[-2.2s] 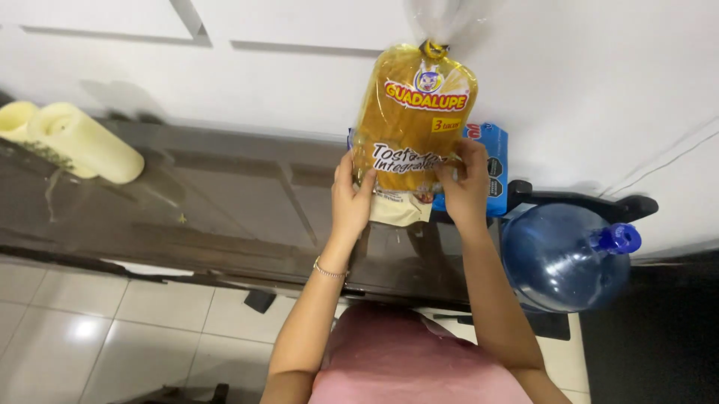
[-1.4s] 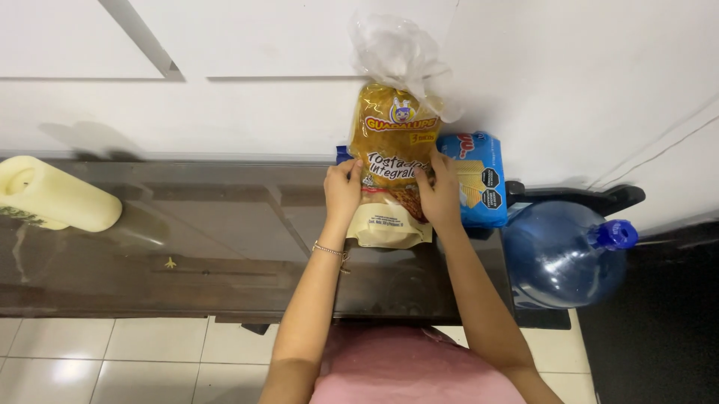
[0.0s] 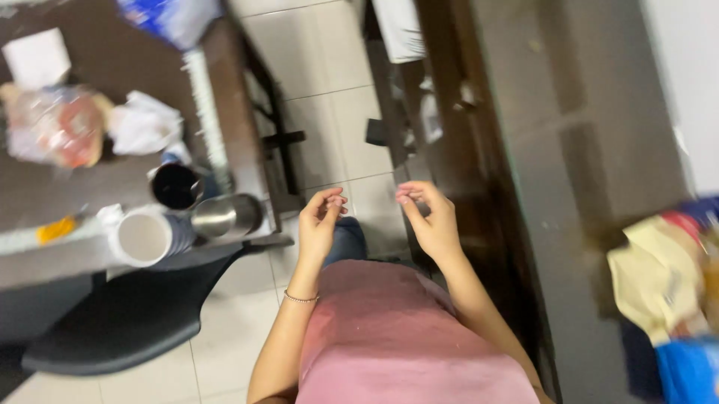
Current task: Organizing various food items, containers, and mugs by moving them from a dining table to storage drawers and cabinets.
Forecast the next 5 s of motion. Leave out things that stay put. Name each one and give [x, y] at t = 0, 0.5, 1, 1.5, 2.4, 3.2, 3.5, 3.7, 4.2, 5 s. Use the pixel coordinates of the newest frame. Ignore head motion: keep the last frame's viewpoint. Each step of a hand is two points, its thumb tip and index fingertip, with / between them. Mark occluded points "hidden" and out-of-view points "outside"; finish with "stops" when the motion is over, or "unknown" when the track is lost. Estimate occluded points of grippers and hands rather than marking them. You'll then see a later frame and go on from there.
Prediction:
clear and orange food package: [56, 126] [56, 126] [56, 126] [56, 126] [28, 96] [51, 170] [68, 179] [60, 171] [122, 130] [399, 180]
small white plastic bag: [144, 123] [144, 123] [144, 123] [134, 123] [120, 109] [120, 112] [119, 116] [125, 106] [194, 59] [486, 236]
left hand: [339, 200]/[342, 191] [236, 195]/[233, 182] [179, 192]/[175, 183] [121, 125]/[96, 141] [66, 111]/[48, 137] [95, 157]/[84, 186] [115, 165]/[107, 192] [113, 166]/[101, 187] [157, 159]/[147, 154] [354, 173]/[381, 163]
right hand: [403, 198]/[404, 186] [274, 172]/[273, 166] [205, 141]/[209, 147] [103, 80]/[100, 82] [45, 91]/[45, 76] [149, 123]/[107, 107] [161, 132]/[116, 121] [144, 103]/[113, 96] [197, 55]/[180, 63] [476, 261]/[476, 258]

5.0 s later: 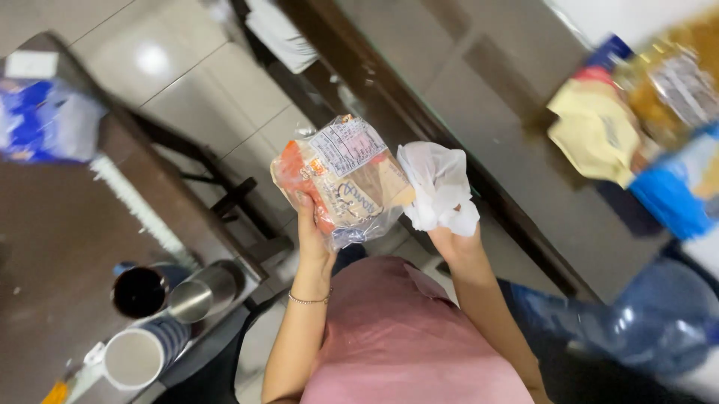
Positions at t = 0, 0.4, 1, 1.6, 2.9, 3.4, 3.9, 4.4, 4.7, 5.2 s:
clear and orange food package: [340, 180] [468, 239] [506, 181] [539, 34] [576, 9] stops
small white plastic bag: [438, 187] [543, 299] [582, 262] [587, 178] [600, 144] [518, 78] [522, 77] [525, 68] stops
left hand: [299, 194]/[321, 171] [418, 223]/[443, 213] [450, 169]/[471, 161] [499, 51]/[512, 49] [539, 36]/[526, 33] [478, 47]/[485, 32] [501, 69]/[532, 24] [514, 70]/[554, 1] [585, 145]/[641, 109] [595, 154]/[627, 127]
right hand: [444, 213]/[443, 210] [549, 312]/[544, 302] [592, 278]/[593, 249] [616, 174]/[629, 151] [627, 118]/[638, 104] [479, 82]/[569, 56] [473, 105]/[553, 80] [534, 130]/[566, 109] [648, 188]/[688, 183] [621, 207]/[680, 188]

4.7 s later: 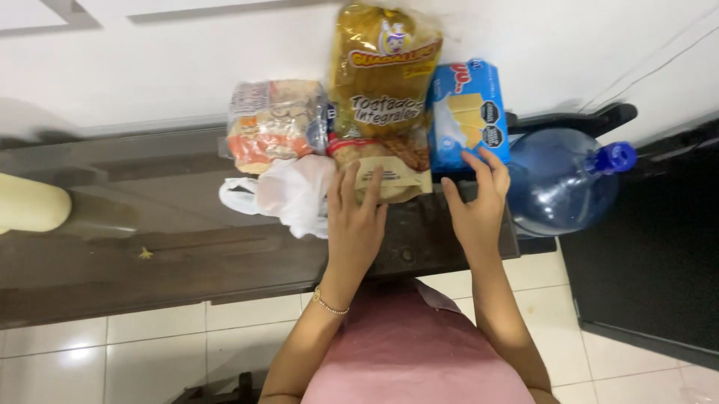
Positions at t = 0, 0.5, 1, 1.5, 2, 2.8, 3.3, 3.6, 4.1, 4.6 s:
left hand: [383, 206]/[379, 167] [396, 197]/[389, 171] [378, 260]/[374, 267] [306, 403]/[304, 396] outside outside outside outside outside outside
right hand: [448, 181]/[461, 160] [454, 189]/[466, 148] [425, 223]/[437, 220] [330, 345]/[327, 344] outside outside outside outside outside outside

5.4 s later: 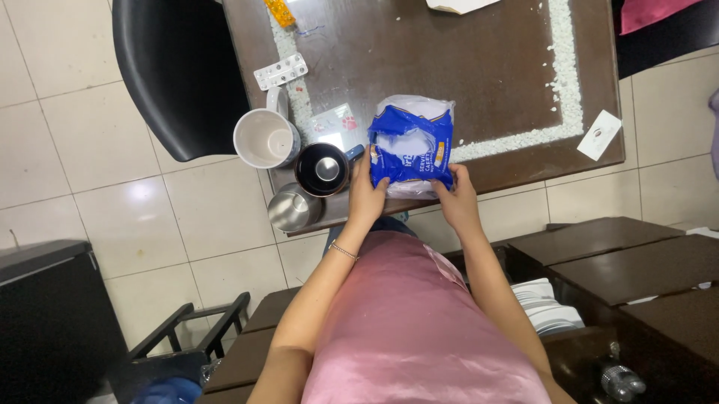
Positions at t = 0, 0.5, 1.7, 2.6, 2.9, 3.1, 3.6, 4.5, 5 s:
stainless steel tumbler: [295, 208] [295, 208] [297, 236] [324, 233] [323, 218] [311, 209] [305, 206] [366, 264] [422, 386]
white mug with blue pattern: [266, 138] [266, 138] [266, 138] [266, 138] [266, 138] [266, 138] [270, 137] [306, 205] [419, 330]
left hand: [386, 179]/[366, 145] [383, 193]/[366, 165] [308, 258]/[275, 218] [339, 263]/[303, 202] [334, 255]/[305, 186] [280, 205]/[236, 156] [281, 170]/[247, 100] [302, 248]/[306, 167] [389, 356]/[440, 296]
right hand: [434, 181]/[443, 167] [434, 169]/[466, 143] [334, 216]/[322, 197] [343, 278]/[331, 200] [320, 260]/[334, 186] [290, 244]/[328, 182] [275, 225]/[327, 195] [328, 263]/[387, 263] [391, 362]/[441, 395]

